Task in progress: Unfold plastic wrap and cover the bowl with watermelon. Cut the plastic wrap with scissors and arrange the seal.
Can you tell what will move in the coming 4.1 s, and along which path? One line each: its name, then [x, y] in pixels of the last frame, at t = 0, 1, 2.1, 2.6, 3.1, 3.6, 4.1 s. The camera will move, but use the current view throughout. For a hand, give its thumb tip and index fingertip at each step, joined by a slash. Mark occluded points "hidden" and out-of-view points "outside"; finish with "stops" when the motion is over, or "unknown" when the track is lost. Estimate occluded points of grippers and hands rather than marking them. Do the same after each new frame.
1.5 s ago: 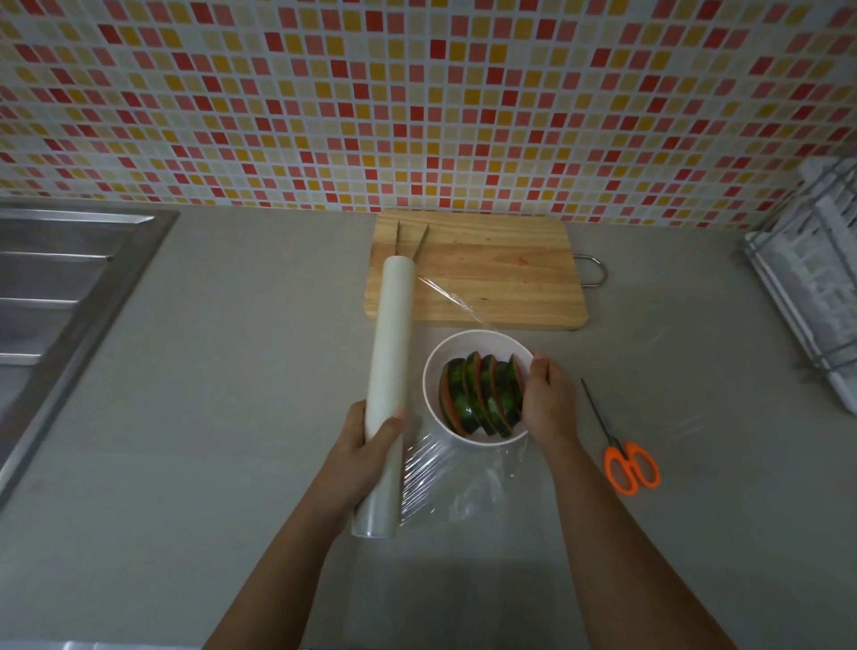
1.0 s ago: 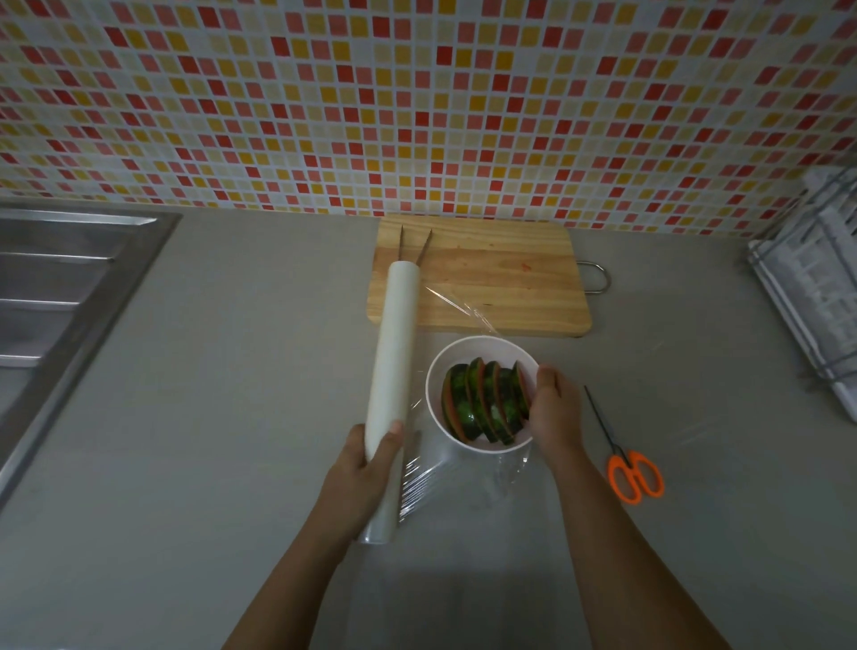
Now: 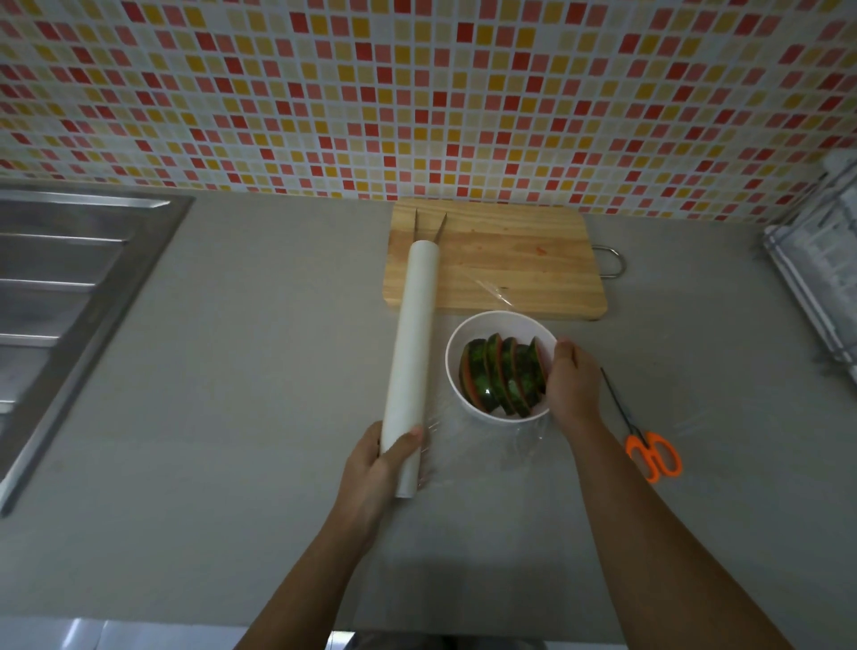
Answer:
orange-handled scissors: [637, 434] [634, 424] [456, 533] [427, 591] [431, 537] [436, 480] [435, 422]
clear plastic wrap sheet: [489, 381] [487, 378] [491, 370] [489, 372] [490, 371] [491, 366] [493, 363]
left hand: [424, 432]/[417, 431] [406, 429]/[405, 441] stops
right hand: [566, 342]/[546, 362] [632, 430]/[645, 407] [451, 567]/[448, 537] [407, 605]/[417, 611] [411, 551]/[419, 553] [418, 486]/[422, 496] [417, 421]/[418, 442]

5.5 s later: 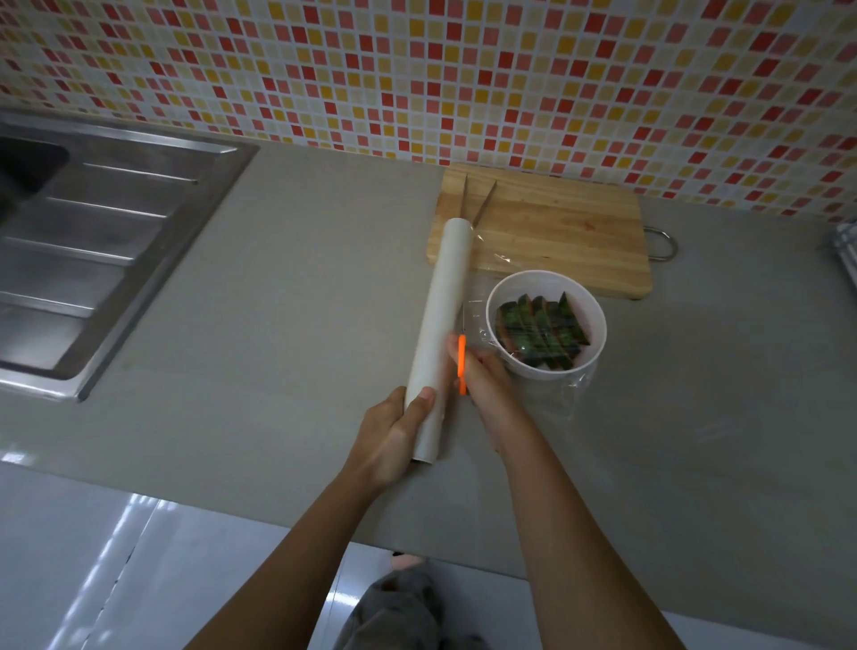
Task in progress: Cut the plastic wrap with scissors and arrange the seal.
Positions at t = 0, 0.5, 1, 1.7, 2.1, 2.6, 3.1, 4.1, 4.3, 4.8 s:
white plastic wrap roll: [439, 338] [432, 334] [423, 345] [405, 341] [388, 340] [342, 297] [341, 291] [337, 301] stops
orange-handled scissors: [462, 339] [459, 323] [457, 310] [448, 281] [438, 267] [394, 324] [392, 331] [392, 339] stops
white bowl of watermelon slices: [545, 324] [545, 324] [545, 324] [545, 324] [545, 324] [545, 324] [545, 324] [545, 324] [542, 324] [531, 340]
left hand: [428, 389]/[433, 398] [415, 384]/[420, 398] [401, 394]/[407, 410] [374, 391]/[387, 404] [353, 390]/[367, 403] [326, 342]/[327, 369] [326, 335]/[310, 327] [466, 280]/[488, 325] [468, 279]/[504, 317] [491, 272]/[501, 299]
right hand: [449, 336]/[449, 362] [445, 315]/[444, 341] [445, 302]/[441, 336] [435, 272]/[438, 308] [426, 258]/[426, 293] [392, 330]/[409, 322] [392, 340]/[406, 333] [613, 266]/[608, 289] [616, 274]/[581, 320] [586, 242]/[541, 291]

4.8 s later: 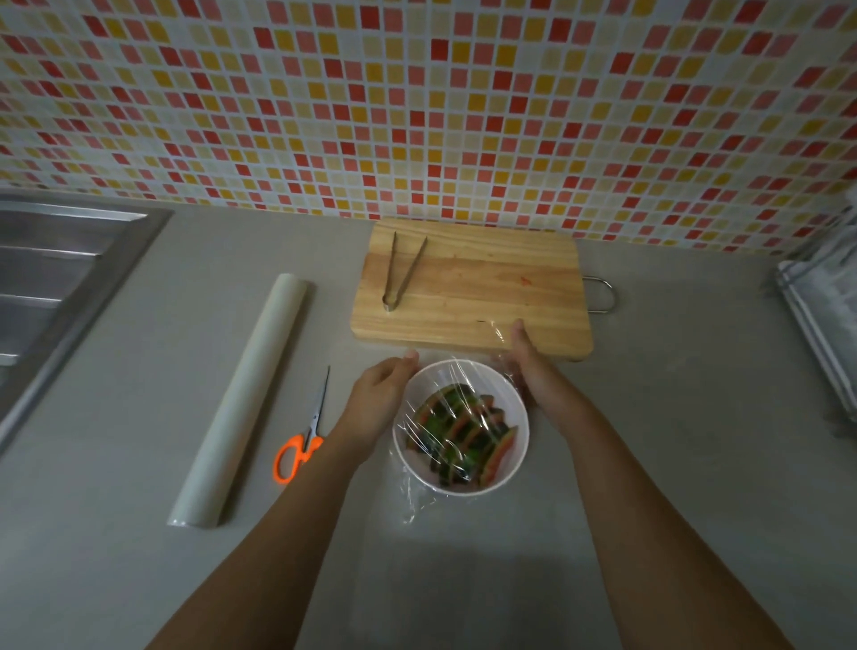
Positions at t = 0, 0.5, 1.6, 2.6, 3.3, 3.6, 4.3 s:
left hand: [413, 353]/[428, 378] [378, 341]/[410, 382] [382, 372]/[392, 403] [376, 377]/[395, 397] [388, 380]/[409, 375] [388, 383]/[407, 381] [394, 397]/[414, 377]
right hand: [510, 318]/[474, 364] [522, 323]/[488, 356] [477, 343]/[466, 362] [479, 357]/[478, 373] [490, 365]/[481, 353] [482, 362]/[478, 359] [492, 362]/[481, 355]

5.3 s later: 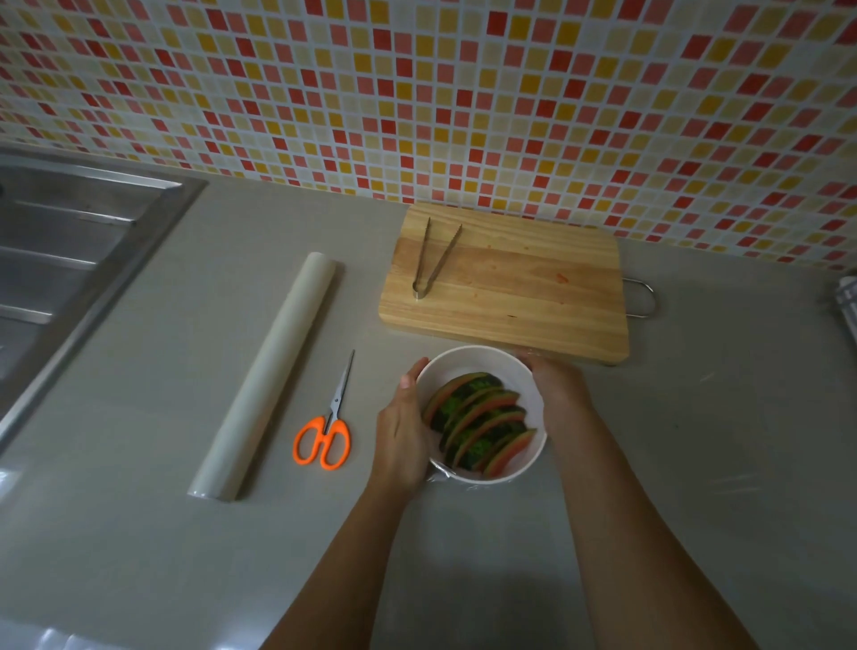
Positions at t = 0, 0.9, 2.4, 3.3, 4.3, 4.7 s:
left hand: [404, 373]/[436, 360] [408, 371]/[447, 368] [411, 374]/[443, 372] [398, 383]/[431, 383] [410, 385]/[437, 407] [382, 353]/[402, 341]
right hand: [513, 360]/[506, 371] [515, 357]/[491, 325] [570, 389]/[507, 382] [554, 354]/[495, 392] [570, 350]/[508, 365] [572, 354]/[536, 356]

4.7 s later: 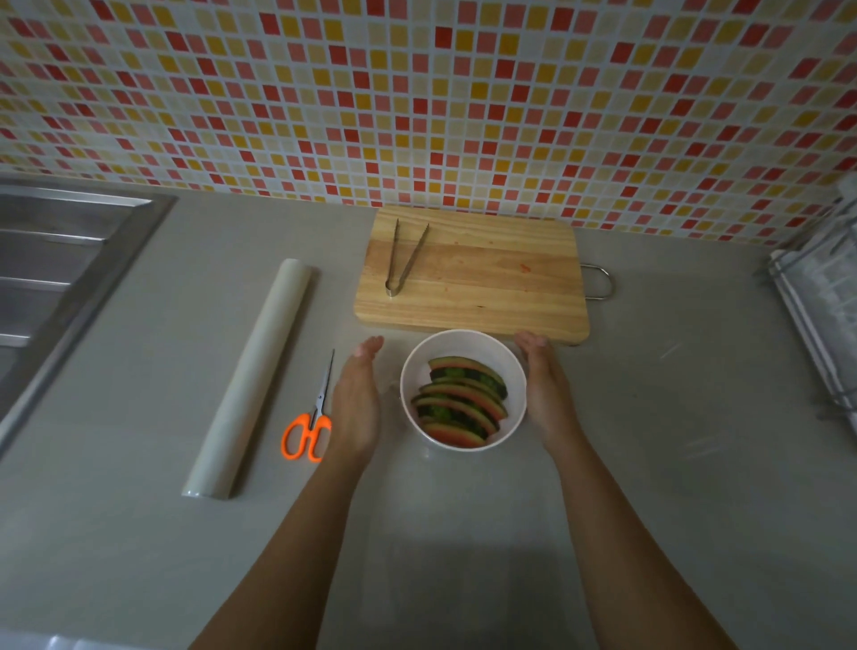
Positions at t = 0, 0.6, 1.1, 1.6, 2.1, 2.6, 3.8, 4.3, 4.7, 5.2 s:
left hand: [359, 348]/[378, 336] [375, 359]/[403, 351] [373, 347]/[390, 330] [372, 355]/[409, 338] [385, 344]/[440, 346] [388, 343]/[420, 368] [385, 369]/[392, 354] [392, 379]/[415, 357] [417, 444]/[406, 353] [438, 446]/[427, 342]
right hand: [534, 336]/[503, 340] [519, 359]/[467, 372] [534, 355]/[516, 336] [540, 348]/[491, 353] [533, 356]/[495, 346] [530, 355]/[490, 353] [543, 369]/[497, 347] [538, 368]/[494, 348] [470, 476]/[496, 374] [454, 452]/[490, 360]

